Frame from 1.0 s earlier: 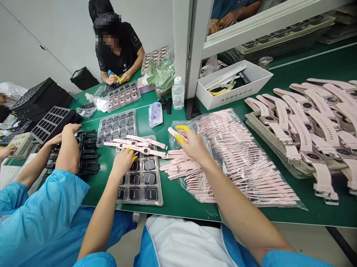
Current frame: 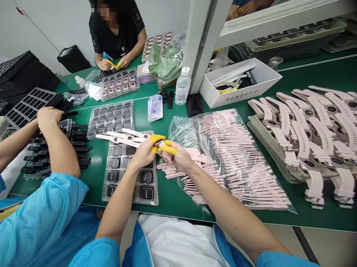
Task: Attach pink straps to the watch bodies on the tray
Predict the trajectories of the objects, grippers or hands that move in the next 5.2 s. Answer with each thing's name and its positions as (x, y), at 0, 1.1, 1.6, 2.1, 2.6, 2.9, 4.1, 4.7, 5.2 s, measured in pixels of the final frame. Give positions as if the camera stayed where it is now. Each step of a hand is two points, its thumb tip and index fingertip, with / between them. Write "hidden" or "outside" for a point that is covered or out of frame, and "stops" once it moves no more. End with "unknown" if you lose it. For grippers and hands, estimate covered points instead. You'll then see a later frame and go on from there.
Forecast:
square watch body: (158, 144) (155, 143) (140, 136) (151, 141) (131, 133) (141, 136) (157, 144) stops
pink perforated strap: (166, 149) (170, 155) (155, 144) (162, 159) (150, 148) (151, 158) hidden (159, 164) hidden
pink buckle strap: hidden hidden hidden hidden (156, 142) (156, 142) (164, 149) stops
left hand: (156, 145)/(166, 138) (161, 144)/(159, 140) (138, 136)/(139, 136) (156, 145)/(155, 141) (132, 133)/(132, 133) (144, 136)/(143, 133) (158, 149)/(165, 140) (158, 149)/(165, 142) (158, 147)/(162, 138)
right hand: (161, 146)/(164, 151) (163, 142)/(163, 147) (167, 140)/(154, 149) (159, 146)/(156, 157) (157, 151)/(160, 164) (160, 146)/(164, 149) stops

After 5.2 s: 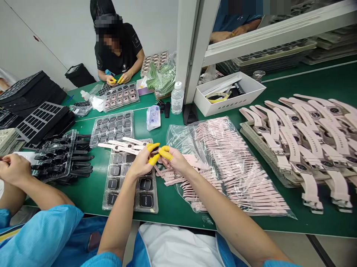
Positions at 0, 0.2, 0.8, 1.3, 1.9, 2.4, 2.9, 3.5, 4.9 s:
square watch body: (155, 152) (147, 152) (145, 162) (136, 157) (128, 154) (126, 154) (123, 154) stops
pink buckle strap: (163, 155) (156, 157) (152, 158) (143, 157) (139, 160) (139, 160) (139, 160) (139, 160) hidden
square watch body: hidden hidden hidden hidden hidden hidden (117, 160) (116, 160) (155, 152)
pink perforated strap: hidden hidden hidden hidden (171, 154) (170, 141) (174, 137) (181, 140) (161, 154)
left hand: (156, 154)/(161, 145) (143, 151)/(148, 142) (134, 159)/(142, 150) (123, 159)/(128, 156) (122, 155)/(123, 155) (131, 156)/(136, 154) (117, 161)/(117, 159) (117, 161)/(116, 162) (154, 153)/(161, 145)
right hand: (158, 151)/(160, 155) (158, 155)/(161, 158) (154, 160)/(154, 166) (160, 158)/(162, 158) (178, 153)/(177, 155) (175, 146)/(172, 144) (170, 146)/(170, 137) (175, 142)/(176, 143) (159, 151)/(162, 155)

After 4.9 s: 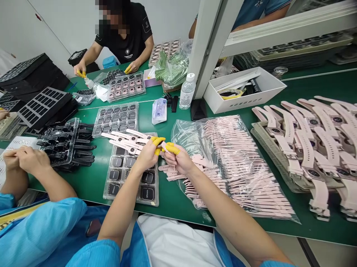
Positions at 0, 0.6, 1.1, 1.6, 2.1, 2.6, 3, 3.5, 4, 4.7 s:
square watch body: (160, 146) (159, 146) (155, 144) (139, 136) (160, 147) (161, 146) (161, 148) (143, 142) (116, 151) (116, 149)
pink perforated strap: (166, 148) (166, 149) (172, 159) (153, 153) (164, 163) (163, 163) (161, 165) hidden hidden hidden
pink buckle strap: hidden hidden hidden (161, 143) (167, 150) (168, 150) (168, 151) (157, 151) (129, 155) (128, 153)
left hand: (159, 147)/(166, 139) (160, 149)/(165, 142) (158, 144)/(157, 141) (144, 134)/(141, 132) (157, 150)/(167, 141) (160, 149)/(167, 142) (161, 151)/(168, 144) (142, 145)/(147, 138) (109, 152)/(110, 152) (113, 145)/(112, 145)
right hand: (165, 145)/(167, 149) (163, 145)/(166, 151) (162, 145)/(162, 153) (162, 147)/(166, 150) (161, 150)/(164, 153) (162, 148)/(164, 150) (161, 149)/(164, 152) (163, 149)/(163, 152) (179, 158)/(182, 156) (182, 159)/(183, 158)

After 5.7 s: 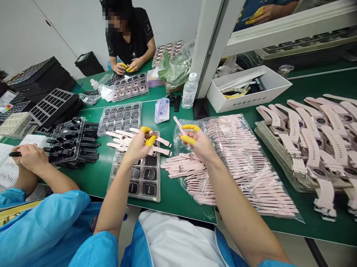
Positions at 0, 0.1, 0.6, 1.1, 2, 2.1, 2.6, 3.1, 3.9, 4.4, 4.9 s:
square watch body: (151, 135) (154, 133) (157, 137) (164, 143) stops
pink perforated strap: (180, 127) (181, 127) (184, 147) (170, 148) (171, 145) (171, 145) (171, 146) (171, 146) (173, 150) (171, 146) (171, 148)
left hand: (154, 138)/(152, 136) (157, 134)/(154, 132) (160, 137)/(158, 134) (161, 147)/(173, 139) (164, 145)/(171, 139) (165, 145)/(171, 138) (166, 145)/(171, 140) (165, 148)/(170, 145) (166, 144)/(170, 140) stops
right hand: (180, 137)/(182, 130) (179, 138)/(181, 129) (180, 136)/(177, 141) (165, 143)/(168, 150) (168, 140)/(171, 146) (168, 139)/(172, 143) (168, 140)/(171, 141) (168, 140)/(171, 142) (167, 140)/(169, 147) stops

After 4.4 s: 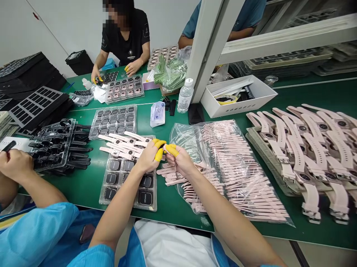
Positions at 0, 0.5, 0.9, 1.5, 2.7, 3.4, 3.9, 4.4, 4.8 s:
square watch body: (162, 148) (160, 149) (157, 146) (132, 137) (160, 148) (161, 148) (161, 148) (162, 152) (161, 152)
pink perforated strap: (168, 151) (167, 154) (173, 164) (150, 151) (163, 163) (163, 164) (162, 164) hidden hidden
pink buckle strap: hidden hidden hidden (158, 146) (167, 152) (167, 152) (168, 152) hidden hidden
left hand: (162, 150)/(167, 144) (161, 150)/(167, 146) (161, 147)/(160, 144) (138, 133)/(135, 133) (157, 150)/(167, 142) (157, 151)/(167, 142) (159, 151)/(168, 142) (163, 156)/(168, 147) (164, 155)/(169, 146)

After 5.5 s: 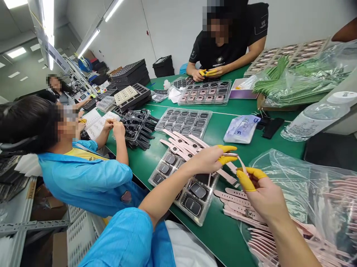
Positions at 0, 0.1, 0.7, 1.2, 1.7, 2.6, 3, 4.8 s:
square watch body: (229, 155) (225, 155) (200, 169) (201, 174) (193, 160) stops
pink buckle strap: (242, 165) (241, 169) (218, 181) (215, 189) (214, 182) (217, 185) stops
square watch body: hidden hidden hidden hidden hidden hidden (210, 192) (248, 160)
pink perforated strap: hidden hidden hidden hidden hidden (241, 192) (242, 190) (261, 175)
left hand: (233, 159)/(237, 150) (228, 160)/(232, 152) (188, 161)/(191, 162) (195, 163)/(195, 165) (191, 159)/(190, 159) (186, 165)/(185, 166) (213, 198)/(213, 199) (245, 165)/(259, 158)
right hand: (236, 173)/(237, 170) (236, 174)/(235, 171) (222, 186)/(218, 180) (217, 195)/(216, 194) (224, 193)/(220, 189) (257, 196)/(259, 195) (255, 193)/(262, 198) (254, 170)/(259, 185)

